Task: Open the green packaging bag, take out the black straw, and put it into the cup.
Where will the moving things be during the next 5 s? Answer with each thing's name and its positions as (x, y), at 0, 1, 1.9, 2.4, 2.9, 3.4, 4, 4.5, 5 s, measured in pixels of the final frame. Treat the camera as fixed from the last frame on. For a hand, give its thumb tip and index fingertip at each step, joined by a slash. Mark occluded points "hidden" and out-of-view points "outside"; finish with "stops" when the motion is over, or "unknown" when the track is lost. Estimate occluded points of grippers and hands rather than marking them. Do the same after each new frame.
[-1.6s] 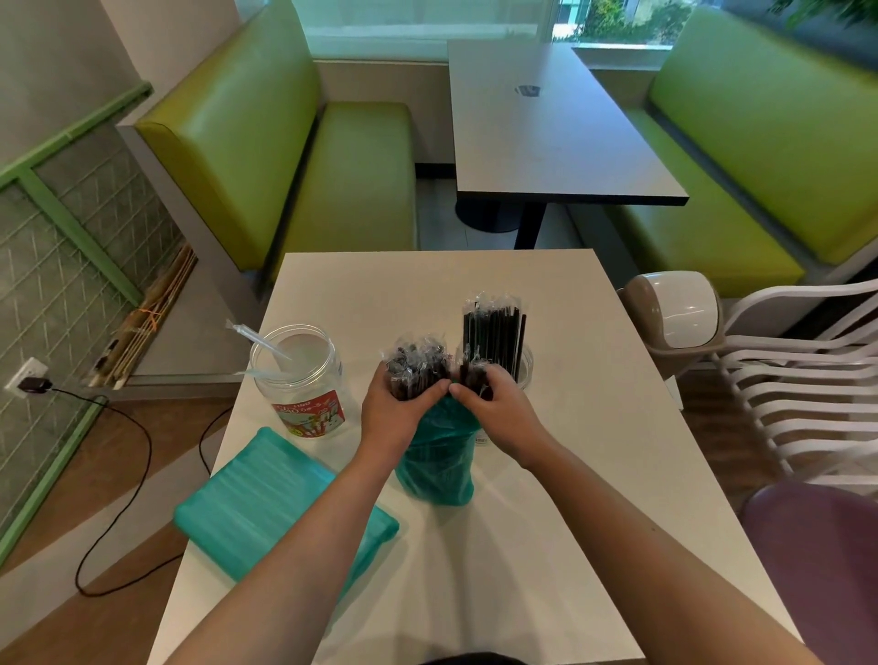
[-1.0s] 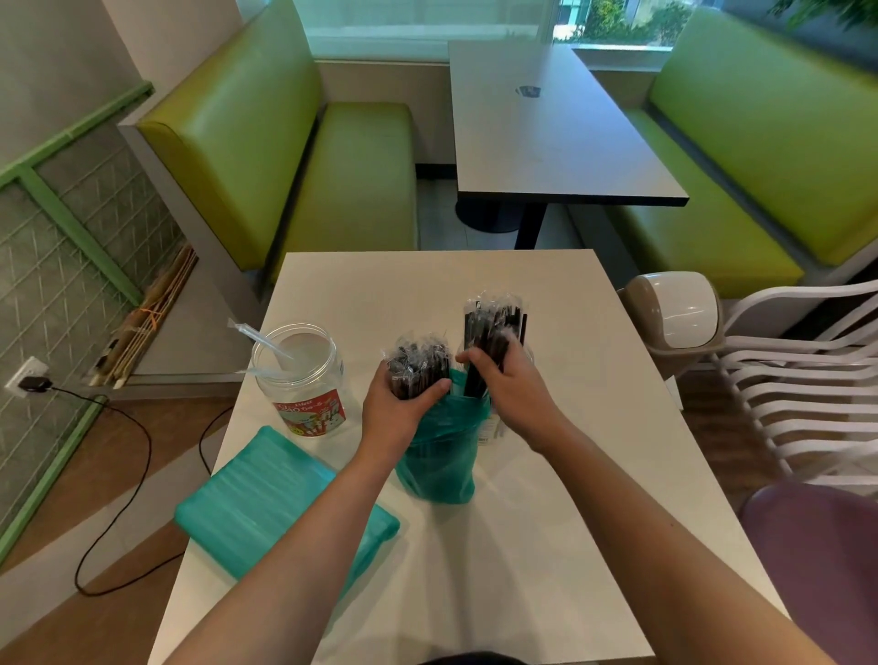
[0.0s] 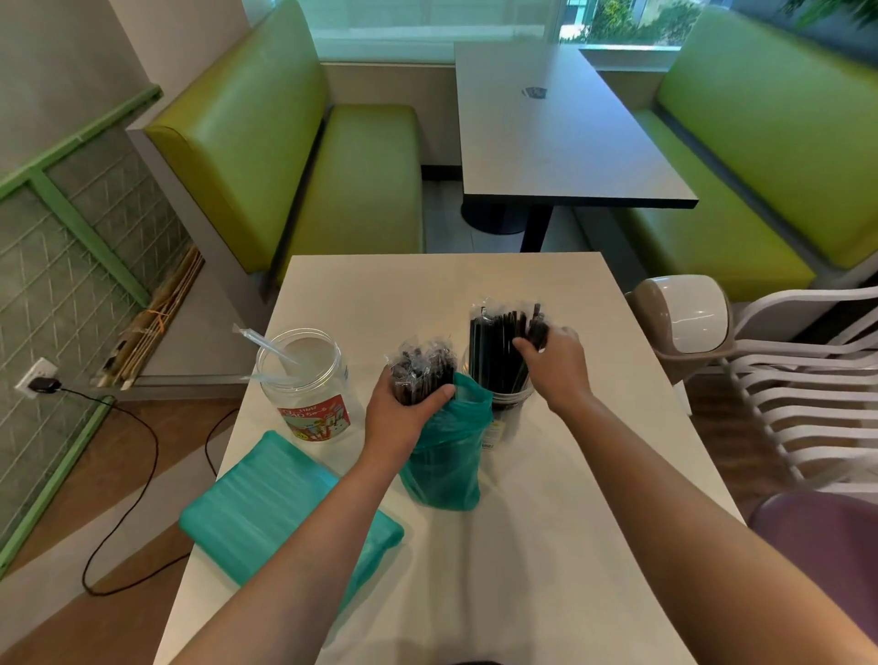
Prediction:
bunch of wrapped black straws: hidden hidden hidden (468, 389) (475, 380) (518, 336) (536, 331) (532, 353) hidden
right hand: (520, 335)/(530, 333) (466, 334)/(479, 305) (470, 382)/(467, 366) (444, 398)/(451, 387) (459, 384)/(454, 375) (532, 282)/(527, 288) (536, 295)/(546, 287) (513, 353)/(541, 330) (523, 327)/(534, 320)

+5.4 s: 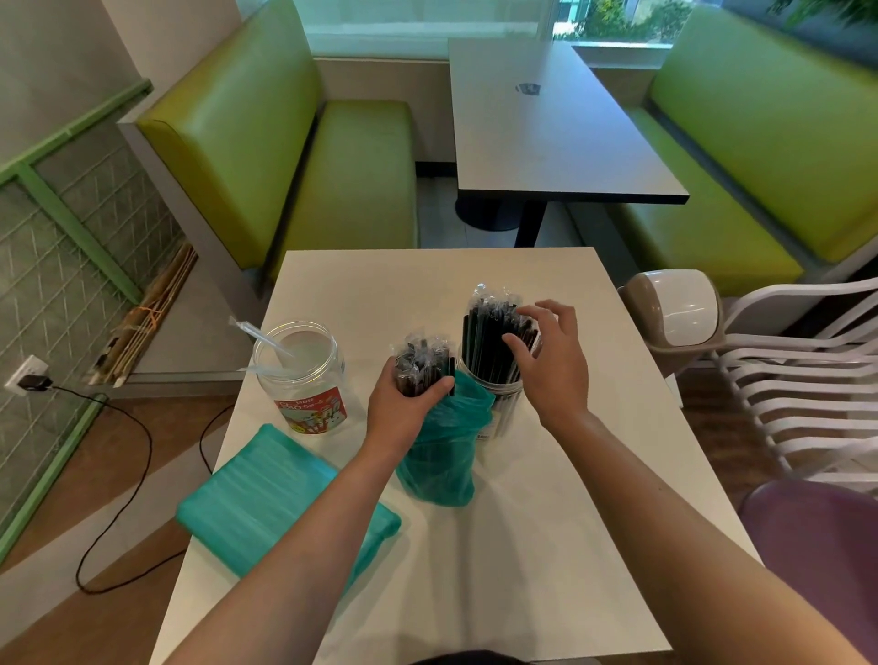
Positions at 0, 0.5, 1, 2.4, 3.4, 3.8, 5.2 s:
green plastic bag of straws: (439, 443) (438, 446) (438, 456) (445, 443) (445, 444) (445, 444) (438, 462)
left hand: (452, 376)/(418, 356) (451, 380)/(422, 360) (448, 393)/(428, 371) (452, 377)/(420, 352) (453, 378)/(422, 354) (451, 378)/(418, 354) (450, 397)/(429, 376)
right hand: (507, 332)/(518, 310) (463, 394)/(461, 386) (440, 408)/(442, 376) (517, 292)/(524, 286) (476, 332)/(504, 284) (490, 323)/(483, 287) (435, 412)/(438, 378)

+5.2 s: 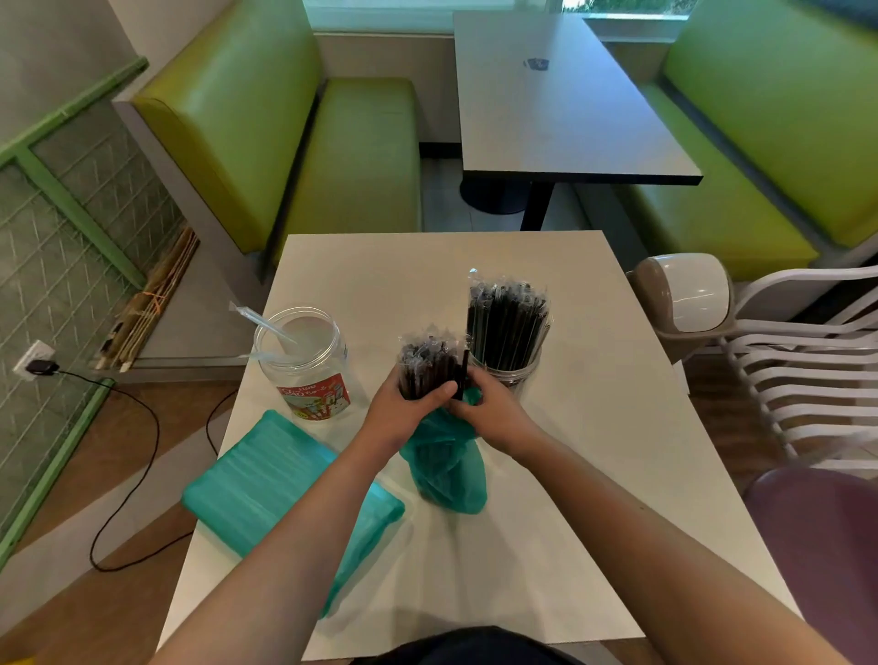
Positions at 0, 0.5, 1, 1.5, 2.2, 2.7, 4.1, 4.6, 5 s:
green plastic bag of straws: (442, 450) (443, 450) (443, 455) (448, 452) (456, 447) stops
bunch of wrapped black straws: hidden (472, 364) (477, 362) (519, 317) (519, 327) hidden hidden hidden hidden
left hand: (454, 384)/(433, 362) (450, 372)/(425, 359) (450, 372)/(426, 359) (458, 368)/(437, 349) (470, 351)/(449, 340) (484, 351)/(456, 343) stops
right hand: (439, 400)/(442, 365) (452, 384)/(455, 368) (459, 383)/(458, 368) (509, 296)/(506, 289) (506, 331)/(513, 318) (507, 324)/(521, 256) (485, 326)/(489, 297) (507, 314)/(520, 290) (511, 325)/(507, 293)

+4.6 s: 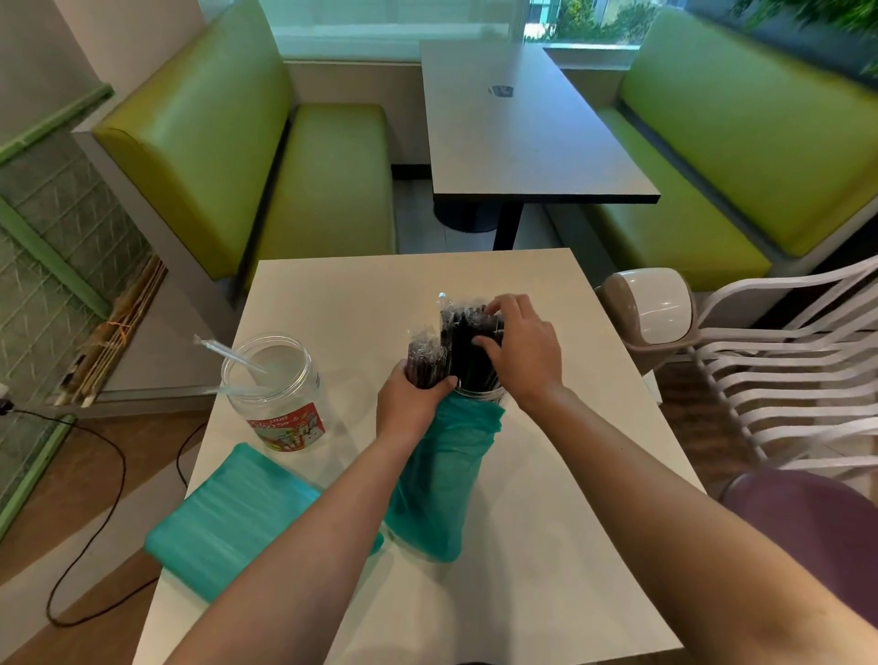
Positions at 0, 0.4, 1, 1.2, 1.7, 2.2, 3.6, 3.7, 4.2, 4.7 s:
green plastic bag of straws: (439, 473) (438, 473) (437, 473) (426, 468) (419, 479) (433, 482) (424, 478) (426, 470) (437, 470) (436, 470)
bunch of wrapped black straws: hidden hidden hidden hidden hidden hidden (458, 372) (466, 361) (519, 286) (497, 345)
left hand: (457, 375)/(432, 365) (458, 374)/(431, 364) (455, 374)/(429, 363) (438, 374)/(410, 362) (433, 388)/(411, 375) (428, 384)/(424, 383) (427, 382)/(419, 384) (428, 380)/(420, 383) (455, 374)/(436, 370) (458, 375)/(440, 365)
right hand: (478, 336)/(489, 312) (483, 347)/(477, 315) (484, 330)/(484, 301) (487, 338)/(485, 313) (423, 415)/(428, 388) (423, 398)/(436, 387) (439, 387)/(442, 386) (450, 372)/(456, 382) (523, 239)/(520, 238) (479, 354)/(505, 360)

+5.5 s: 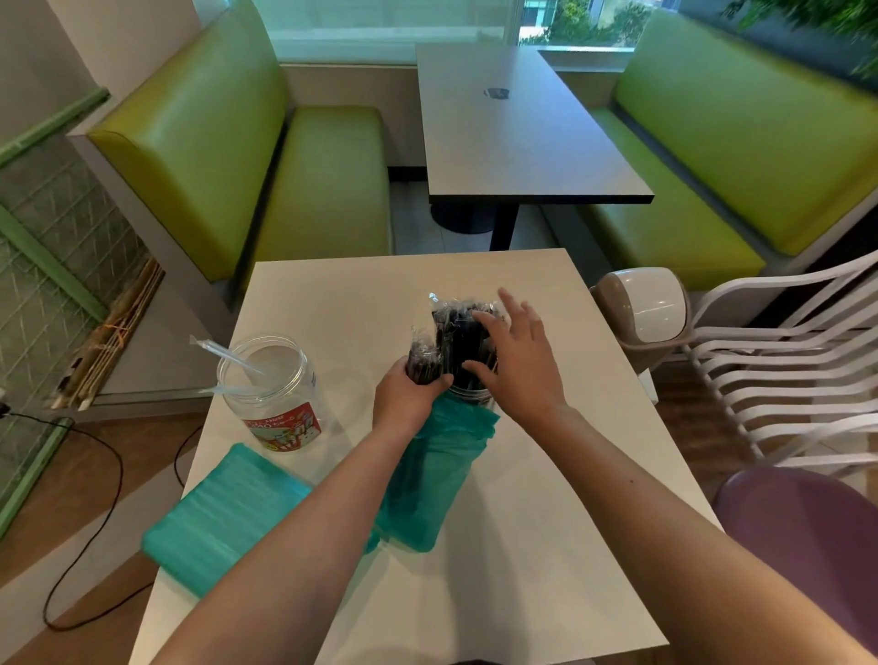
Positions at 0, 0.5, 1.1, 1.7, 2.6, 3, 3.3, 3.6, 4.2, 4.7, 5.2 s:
green plastic bag of straws: (428, 469) (427, 468) (415, 466) (428, 482) (427, 486) (430, 489) (434, 490) (431, 488) (420, 478) stops
bunch of wrapped black straws: hidden hidden hidden hidden hidden (431, 382) (436, 381) (443, 374) (509, 291) (493, 335) hidden
left hand: (453, 373)/(434, 364) (451, 372)/(431, 362) (434, 369)/(417, 364) (426, 386)/(424, 381) (422, 384)/(424, 382) (420, 384)/(422, 383) (423, 385)/(427, 384) (422, 386)/(424, 378) (442, 374)/(428, 372) (454, 373)/(433, 363) (452, 373)/(432, 363)
right hand: (471, 361)/(480, 314) (487, 340)/(487, 311) (450, 384)/(445, 381) (411, 410)/(422, 392) (421, 399)/(422, 389) (414, 406)/(422, 392) (422, 404)/(423, 397) (431, 396)/(433, 387) (508, 262)/(506, 259) (474, 340)/(494, 341) (459, 323)/(471, 267)

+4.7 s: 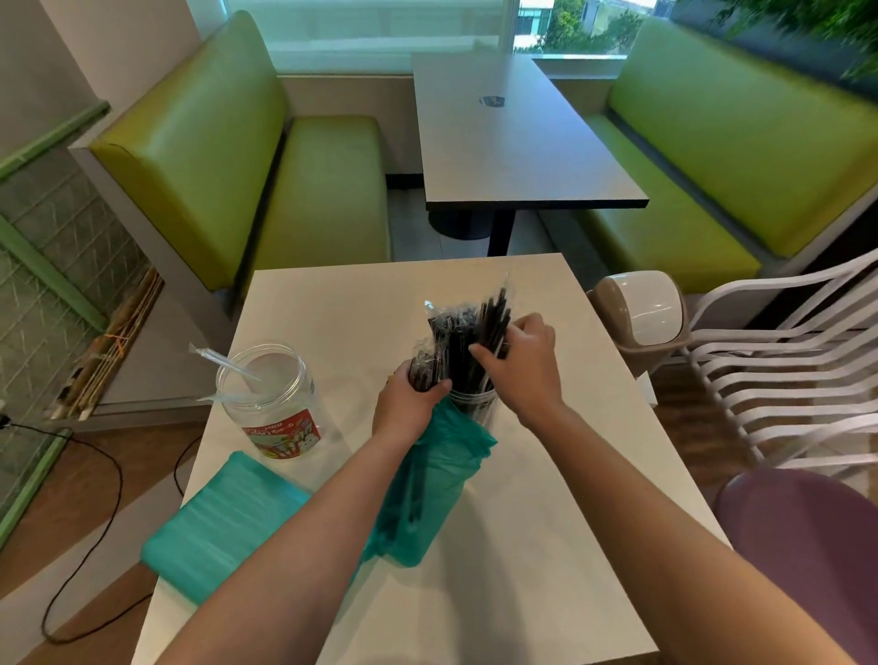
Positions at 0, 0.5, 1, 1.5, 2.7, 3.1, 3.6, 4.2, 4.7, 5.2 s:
bunch of wrapped black straws: hidden hidden hidden hidden hidden (428, 387) (452, 370) (505, 274) (461, 339) (446, 352)
left hand: (451, 378)/(430, 368) (450, 378)/(430, 368) (450, 379)/(432, 370) (451, 378)/(432, 369) (435, 385)/(429, 377) (419, 390)/(420, 387) (416, 378)/(404, 378) (452, 379)/(428, 363) stops
right hand: (471, 344)/(490, 346) (455, 328)/(466, 273) (461, 362)/(471, 322) (474, 343)/(471, 303) (415, 421)/(416, 393) (422, 414)/(420, 403) (438, 382)/(436, 378) (499, 254)/(507, 245) (446, 341)/(462, 320) (461, 330)/(444, 320)

